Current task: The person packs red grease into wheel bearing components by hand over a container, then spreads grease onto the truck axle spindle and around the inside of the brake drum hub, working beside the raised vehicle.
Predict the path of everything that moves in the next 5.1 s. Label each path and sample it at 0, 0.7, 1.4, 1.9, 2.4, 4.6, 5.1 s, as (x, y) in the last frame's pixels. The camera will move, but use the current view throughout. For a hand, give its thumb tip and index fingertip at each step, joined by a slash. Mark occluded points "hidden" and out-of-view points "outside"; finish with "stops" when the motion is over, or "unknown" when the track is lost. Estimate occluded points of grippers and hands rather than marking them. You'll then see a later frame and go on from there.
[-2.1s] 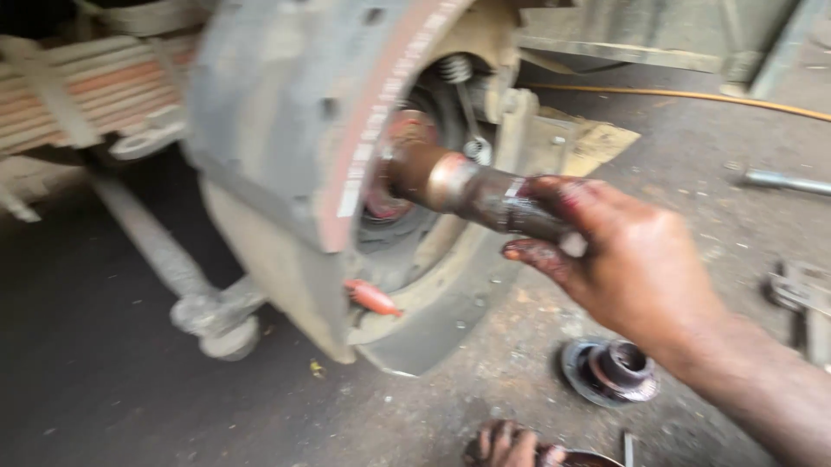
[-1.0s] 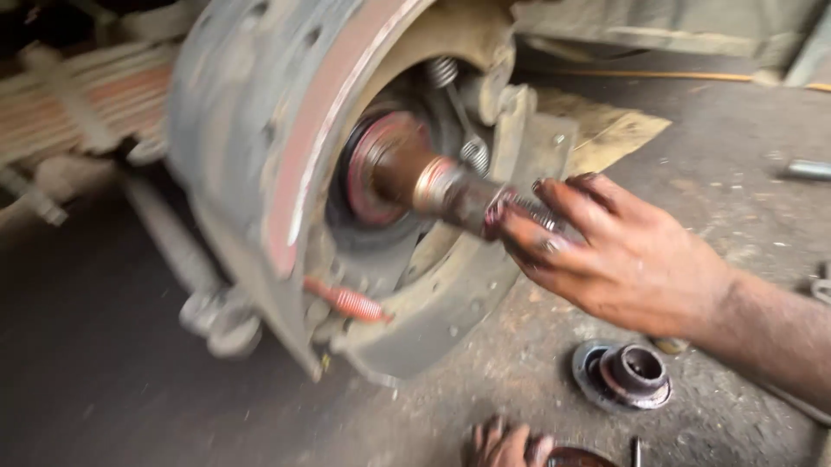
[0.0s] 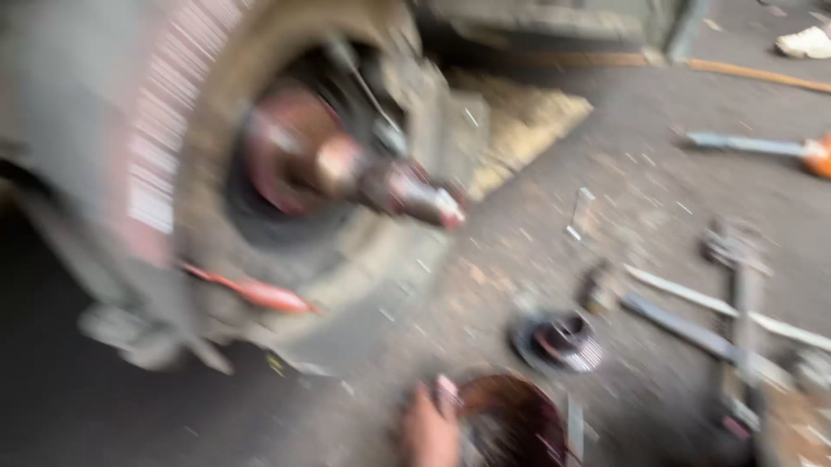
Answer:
round metal grease container: (506, 428) (500, 418) (488, 444) (505, 408) (503, 426) hidden (502, 407)
left hand: (446, 390)/(419, 385) (447, 400)/(422, 393) (447, 390)/(423, 384) (449, 389)/(426, 381) (456, 402)/(435, 401) unknown

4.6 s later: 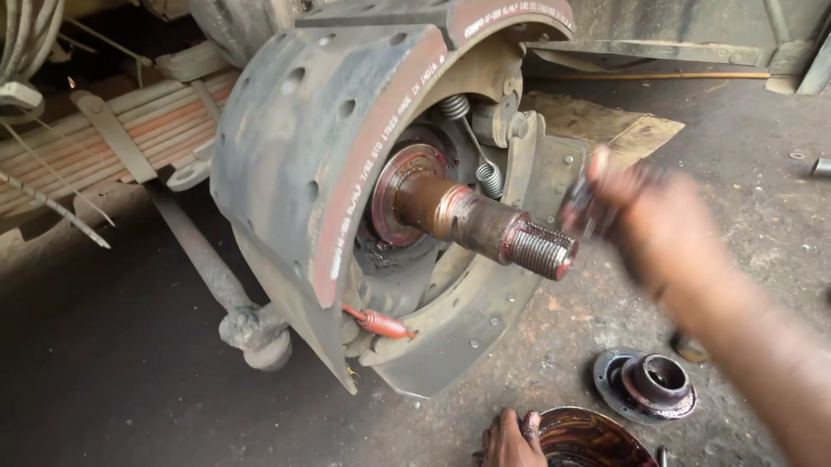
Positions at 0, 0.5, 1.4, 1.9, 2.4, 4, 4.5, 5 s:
round metal grease container: hidden (587, 433) (571, 448) outside outside (571, 442) (550, 464) (582, 448)
right hand: (577, 181)/(564, 195) (386, 300)/(376, 239) (472, 283)/(472, 268) outside outside (465, 258)/(454, 225) (415, 284)/(404, 258) (398, 280)/(393, 255)

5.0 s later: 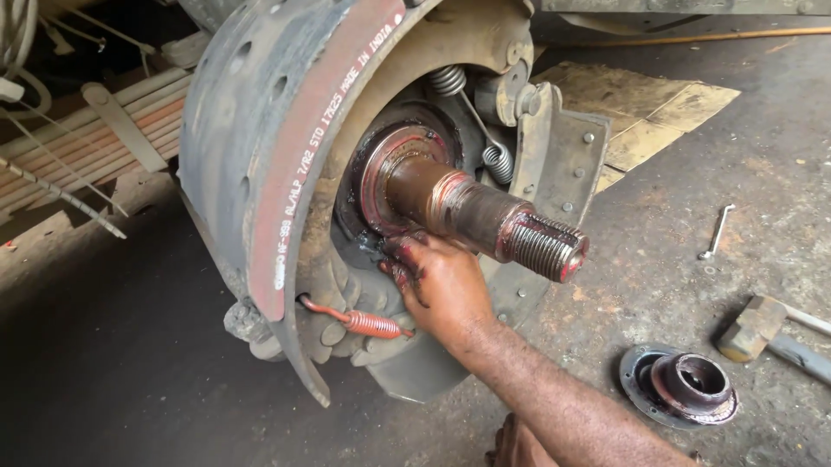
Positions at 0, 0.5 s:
round metal grease container: (601, 456) (640, 442)
right hand: (394, 275)/(388, 249) (418, 288)/(405, 263)

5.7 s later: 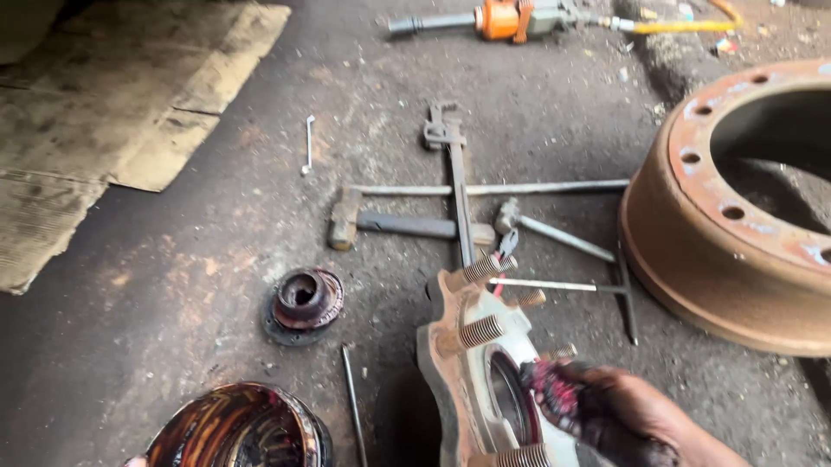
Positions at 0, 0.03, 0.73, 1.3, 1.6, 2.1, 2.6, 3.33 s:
round metal grease container: (234, 440) (234, 440) (262, 420) (257, 416) (261, 415) (271, 411) (273, 413) (280, 409)
right hand: (561, 371)/(537, 372) (564, 362)/(541, 363) outside/(264, 440) (360, 439)/(356, 416) (265, 416)/(274, 419) outside/(292, 449) (533, 394)/(495, 360) (515, 332)/(512, 319)

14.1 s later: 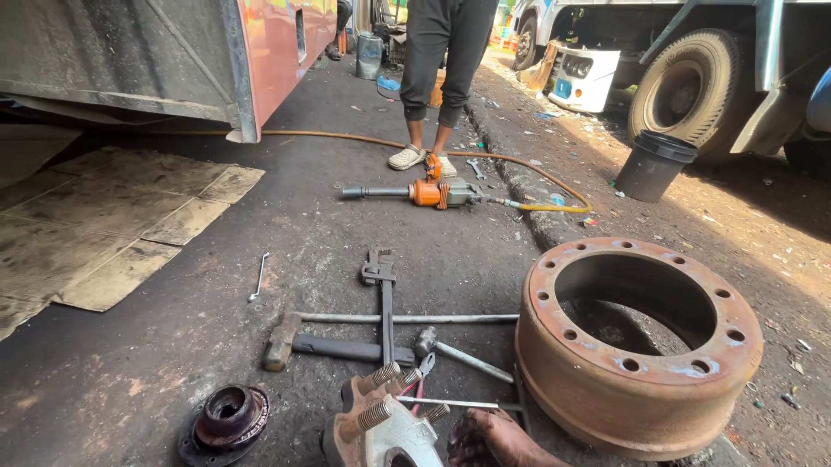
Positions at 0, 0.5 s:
right hand: (466, 416)/(457, 434) (462, 354)/(446, 358)

